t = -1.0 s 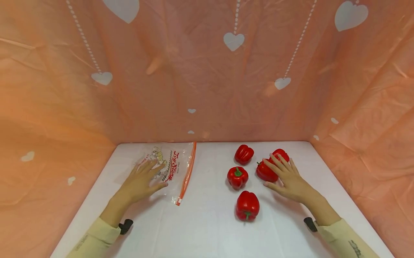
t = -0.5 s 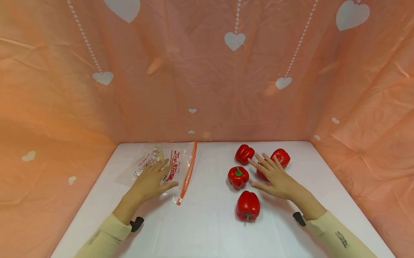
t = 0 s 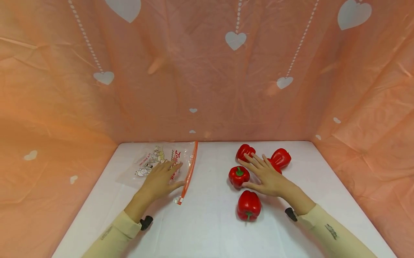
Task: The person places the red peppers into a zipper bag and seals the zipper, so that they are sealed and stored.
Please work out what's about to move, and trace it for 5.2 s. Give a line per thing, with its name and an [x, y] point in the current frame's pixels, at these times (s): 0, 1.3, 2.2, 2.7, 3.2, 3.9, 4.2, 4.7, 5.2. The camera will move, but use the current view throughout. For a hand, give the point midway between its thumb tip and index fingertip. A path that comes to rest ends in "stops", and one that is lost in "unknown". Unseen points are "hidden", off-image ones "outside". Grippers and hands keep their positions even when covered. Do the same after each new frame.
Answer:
red bell pepper: [239, 177] [239, 177] [243, 176] [244, 177] [240, 177] [224, 174] [218, 171] [212, 166] [206, 164]
red bell pepper: [248, 206] [248, 206] [248, 206] [248, 206] [248, 206] [248, 206] [248, 206] [243, 203] [237, 200]
right hand: [239, 174] [233, 177] [242, 176] [243, 179] [239, 177] [227, 173] [221, 170] [214, 166] [209, 164]

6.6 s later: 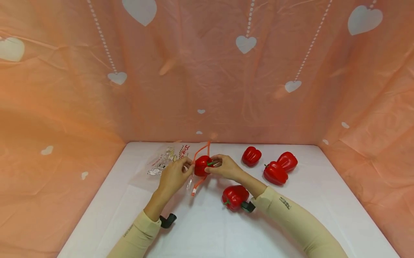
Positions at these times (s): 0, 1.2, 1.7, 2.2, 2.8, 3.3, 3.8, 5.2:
red bell pepper: [202, 166] [196, 170] stops
right hand: [205, 165] [205, 166] [208, 167] [216, 168] [227, 177] [233, 184] [237, 189] [239, 193]

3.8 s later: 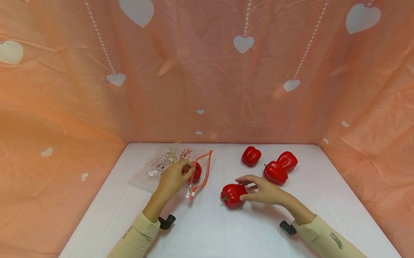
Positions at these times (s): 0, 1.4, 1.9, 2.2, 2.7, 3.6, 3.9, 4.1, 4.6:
red bell pepper: [234, 195] [234, 194] [229, 187] [225, 184] [219, 180] [211, 178] [209, 176] [207, 175] [203, 171]
right hand: [236, 189] [239, 193] [235, 189] [231, 186] [224, 182] [216, 180] [214, 179] [212, 178] [208, 174]

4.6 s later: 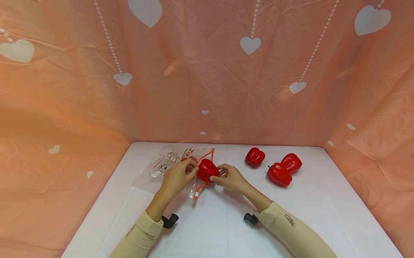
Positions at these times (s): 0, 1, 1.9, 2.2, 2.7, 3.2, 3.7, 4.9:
red bell pepper: [207, 171] [202, 169] [197, 174] [193, 176] [191, 178] stops
right hand: [211, 174] [206, 170] [201, 175] [198, 178] [198, 180] [205, 179] [219, 177] [254, 172]

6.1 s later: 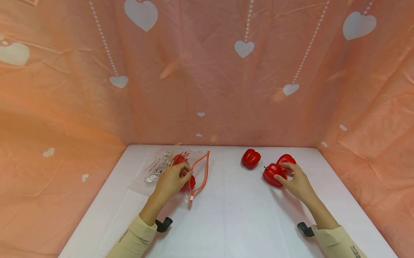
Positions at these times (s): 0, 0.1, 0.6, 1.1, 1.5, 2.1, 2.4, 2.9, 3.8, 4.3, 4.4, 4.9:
red bell pepper: [275, 175] [275, 175] [275, 175] [275, 175] [273, 175] [263, 174] [254, 174] [242, 174] [220, 179] [210, 182] [209, 182] [206, 181]
right hand: [275, 171] [276, 172] [278, 177] [278, 178] [277, 178] [266, 177] [258, 177] [246, 177] [224, 182] [214, 183] [212, 183] [209, 184]

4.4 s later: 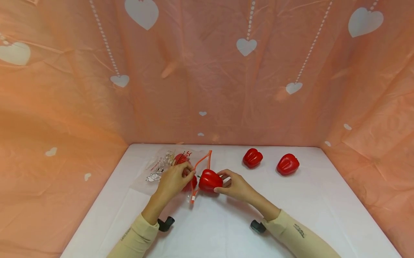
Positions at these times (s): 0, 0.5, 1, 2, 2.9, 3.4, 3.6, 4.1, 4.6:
red bell pepper: [210, 181] [207, 180] [204, 179] [199, 182] [192, 182] stops
right hand: [214, 183] [211, 183] [211, 181] [205, 183] [196, 182] [195, 182] [197, 183] [208, 181] [224, 174]

